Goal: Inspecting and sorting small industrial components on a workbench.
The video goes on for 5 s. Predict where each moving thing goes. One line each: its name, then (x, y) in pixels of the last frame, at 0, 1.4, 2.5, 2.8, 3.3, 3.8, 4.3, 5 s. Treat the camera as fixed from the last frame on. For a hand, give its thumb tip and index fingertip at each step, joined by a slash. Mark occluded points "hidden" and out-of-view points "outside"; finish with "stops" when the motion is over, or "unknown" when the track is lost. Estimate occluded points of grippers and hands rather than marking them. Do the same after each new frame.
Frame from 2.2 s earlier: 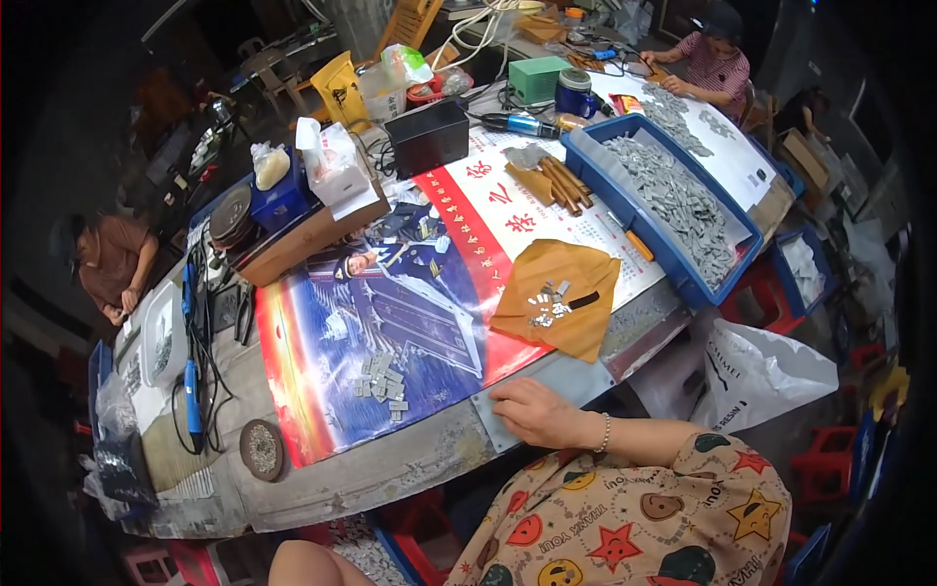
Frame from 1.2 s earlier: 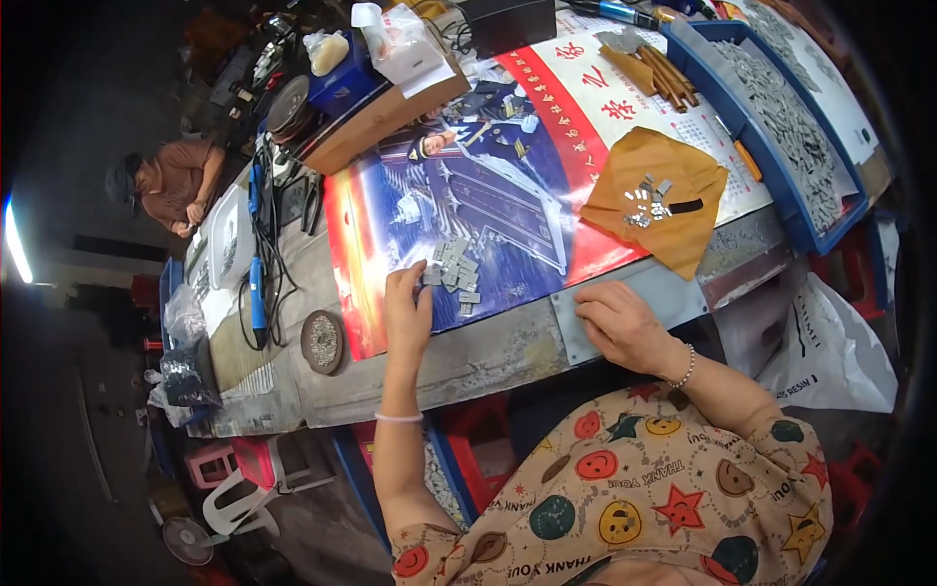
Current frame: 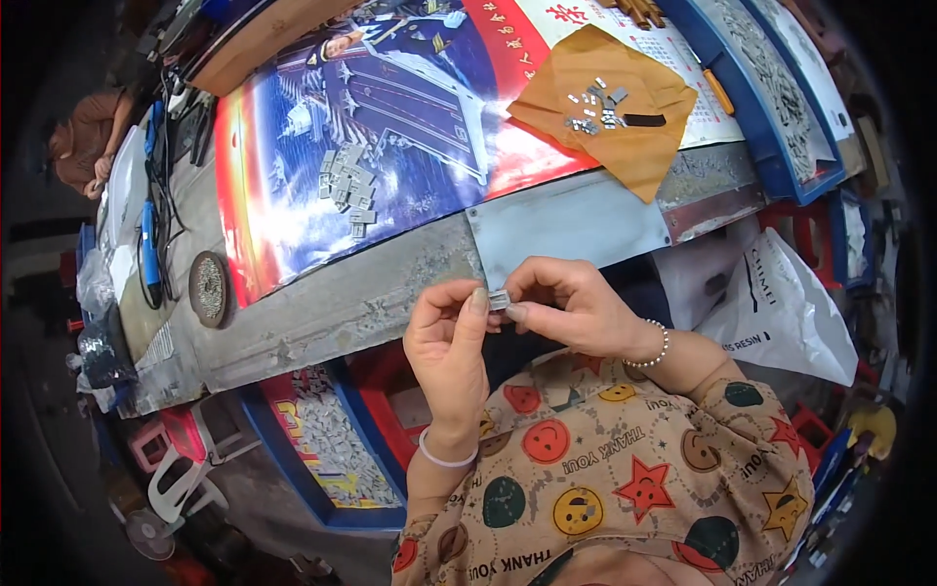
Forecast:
small gray rectangular plastic piece: (498, 300) hidden (527, 332) (539, 334) (525, 338) (531, 331) (514, 304) (508, 301)
tiny shiny metal insert: hidden hidden (526, 287) (541, 313) (526, 318) (528, 312) (537, 295) (523, 299)
right hand: (515, 313)/(508, 305) (593, 119)/(599, 111) (556, 296)/(539, 284) (557, 310)/(542, 284) (543, 295)/(532, 298) (539, 313)/(540, 311) (550, 295)/(553, 290) (537, 303)/(541, 301)

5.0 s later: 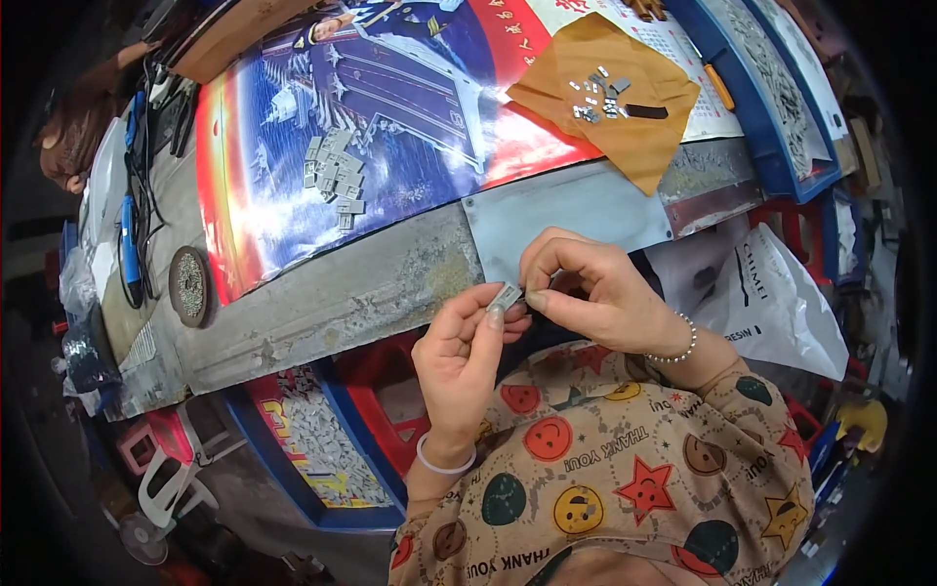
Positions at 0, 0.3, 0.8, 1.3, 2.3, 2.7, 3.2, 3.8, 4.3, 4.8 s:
small gray rectangular plastic piece: (505, 297) (513, 303) (517, 311) (525, 311) (465, 273) (275, 102) (311, 122) (332, 134) (347, 157) (378, 204)
tiny shiny metal insert: (523, 296) (522, 298) (521, 303) (529, 308) (473, 266) (424, 144) (388, 61) hidden hidden (353, 140)
left hand: (496, 312)/(496, 285) (509, 318)/(503, 292) (518, 322)/(511, 299) (512, 323)/(520, 302) (452, 290)/(442, 254) (275, 111)/(273, 99) (303, 141)/(300, 126) (334, 134)/(318, 130) (354, 115)/(343, 119) (354, 186)/(354, 165)
right hand: (538, 299)/(542, 297) (541, 304)/(542, 294) (534, 306)/(539, 294) (541, 298)/(533, 287) (490, 280)/(472, 249) (429, 154)/(420, 136) (400, 73)/(402, 60) (379, 75)/(380, 68) (192, 217)/(168, 204) (369, 137)/(370, 115)

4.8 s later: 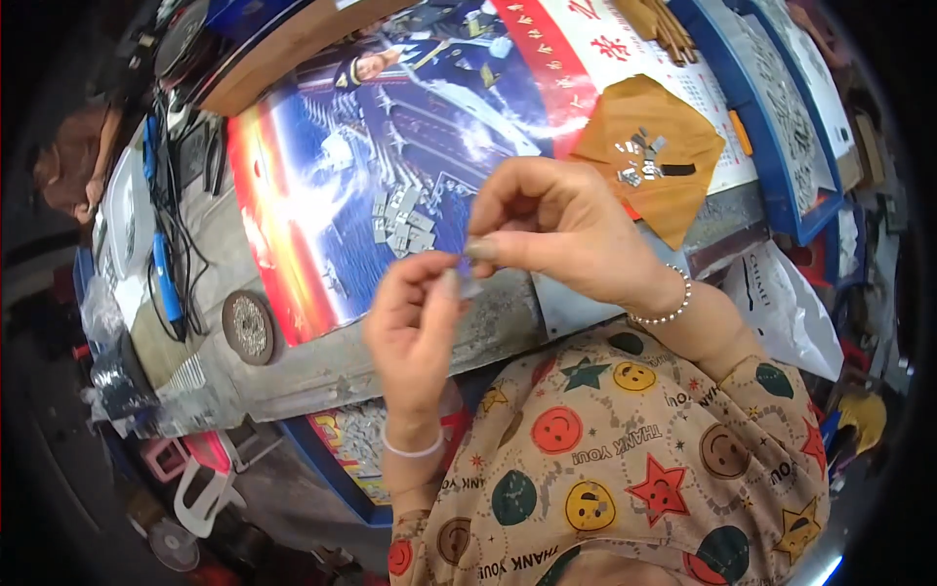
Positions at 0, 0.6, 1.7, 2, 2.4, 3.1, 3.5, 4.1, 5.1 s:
small gray rectangular plastic piece: (468, 289) (497, 303) (525, 334) (520, 324) (525, 313) (519, 319) (524, 310) (505, 291) (502, 287)
tiny shiny metal insert: (467, 259) (487, 270) (525, 302) (520, 285) (517, 292) (510, 291) (514, 288) (507, 279) (505, 280)
left hand: (445, 272)/(442, 251) (476, 284)/(481, 281) (512, 307)/(523, 305) (502, 300)/(512, 296) (504, 301)/(506, 295) (499, 298)/(507, 298) (503, 300)/(506, 293) (499, 301)/(493, 273) (504, 303)/(473, 276)
right hand: (481, 257)/(479, 236) (503, 249)/(496, 245) (552, 316)/(546, 304) (543, 288)/(535, 279) (529, 294)/(530, 293) (522, 267)/(518, 282) (521, 289)/(525, 284) (521, 281)/(524, 274) (514, 285)/(517, 274)

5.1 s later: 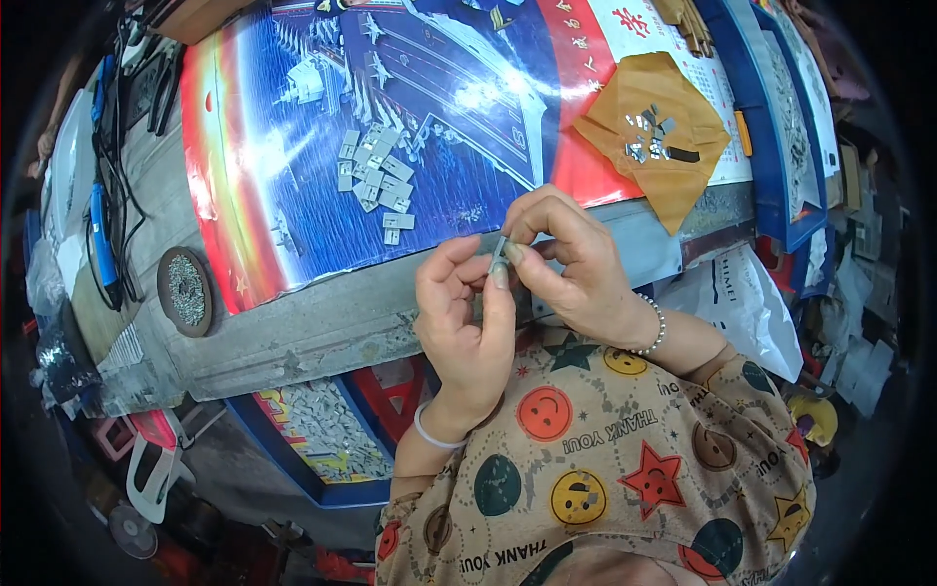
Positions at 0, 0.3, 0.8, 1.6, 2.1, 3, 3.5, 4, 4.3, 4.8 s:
small gray rectangular plastic piece: (499, 255) (501, 259) (509, 267) (510, 276) (483, 260) (259, 44) (242, 43) (262, 57) (302, 81) (305, 75)
tiny shiny metal insert: (504, 246) (504, 250) (512, 262) (515, 271) (490, 255) (263, 42) (246, 41) (266, 55) (305, 79) (307, 73)
left hand: (499, 273)/(466, 239) (502, 280)/(467, 253) (500, 280)/(467, 245) (504, 285)/(485, 242) (467, 276)/(466, 250) (257, 53)/(249, 46) (233, 50)/(232, 39) (259, 65)/(252, 57) (297, 90)/(291, 80) (307, 86)/(298, 75)
right hand: (515, 254)/(519, 242) (514, 251)/(520, 232) (525, 250)/(512, 232) (530, 279)/(515, 253) (503, 271)/(489, 239) (568, 264)/(571, 233) (573, 249)/(572, 237) (573, 249)/(571, 236) (488, 180)/(458, 146) (360, 83)/(319, 72)

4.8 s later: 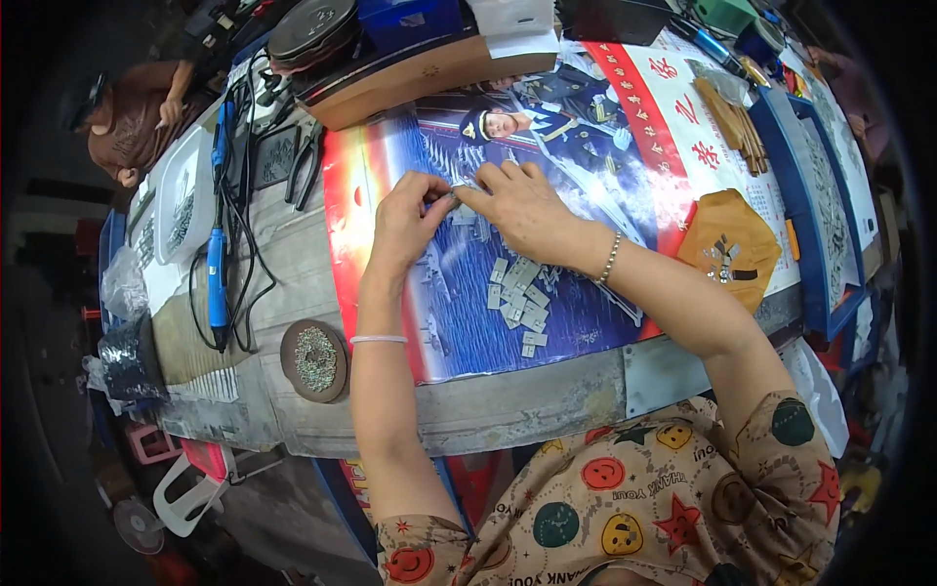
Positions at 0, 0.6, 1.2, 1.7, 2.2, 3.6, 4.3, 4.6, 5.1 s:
small gray rectangular plastic piece: (452, 193) (454, 195) (452, 191) (463, 211) (466, 213) (417, 167) (374, 133) (375, 136) hidden
tiny shiny metal insert: (454, 192) (455, 195) (455, 190) (466, 211) hidden (420, 168) hidden hidden hidden
left hand: (452, 203)/(444, 191) (451, 204)/(443, 190) (446, 197)/(439, 187) (458, 219)/(452, 206) (459, 220)/(454, 208) (412, 175)/(404, 169) (371, 135)/(367, 129) (371, 136)/(365, 130) (457, 225)/(450, 218)
right hand: (501, 211)/(466, 194) (497, 201)/(470, 191) (558, 258)/(540, 239) (470, 200)/(475, 192) (470, 205)/(474, 194) (673, 356)/(670, 345) (674, 354)/(671, 343) (675, 356)/(672, 345) (671, 346)/(669, 336)

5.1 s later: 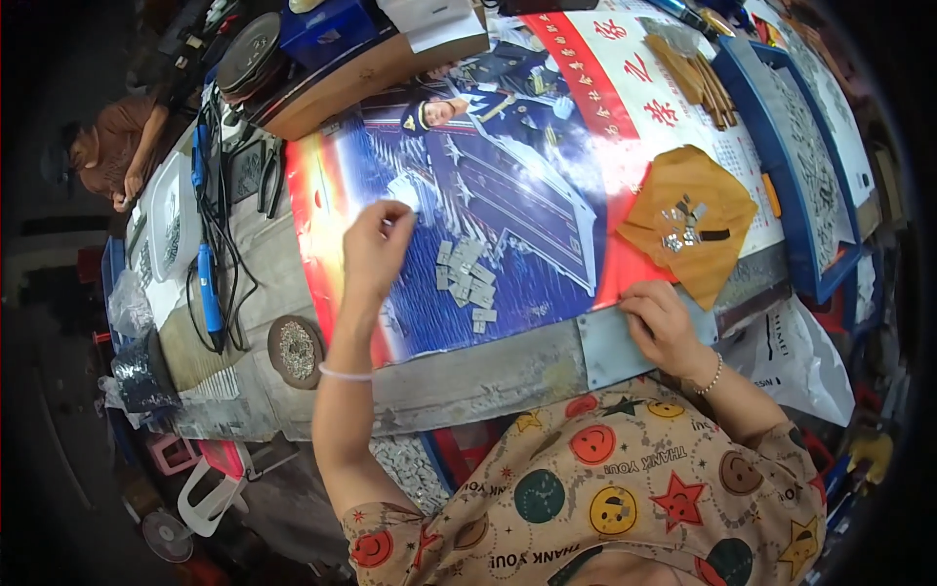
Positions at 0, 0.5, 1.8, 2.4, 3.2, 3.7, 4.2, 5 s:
small gray rectangular plastic piece: hidden (446, 256) (516, 354) (525, 355) (578, 360) (615, 347) (611, 359) (607, 367)
left hand: (409, 217)/(404, 211) (445, 254)/(433, 254) (510, 359)/(497, 358) (519, 362)/(505, 359) (557, 363)/(552, 360) (611, 353)/(610, 341) (609, 357)/(609, 343) (602, 369)/(593, 351)
right hand: (635, 316)/(630, 307) (631, 319)/(626, 307) (365, 150)/(353, 124) (367, 146)/(353, 123) (588, 374)/(583, 364) (622, 354)/(611, 365) (669, 296)/(665, 286) (668, 221)/(669, 214)

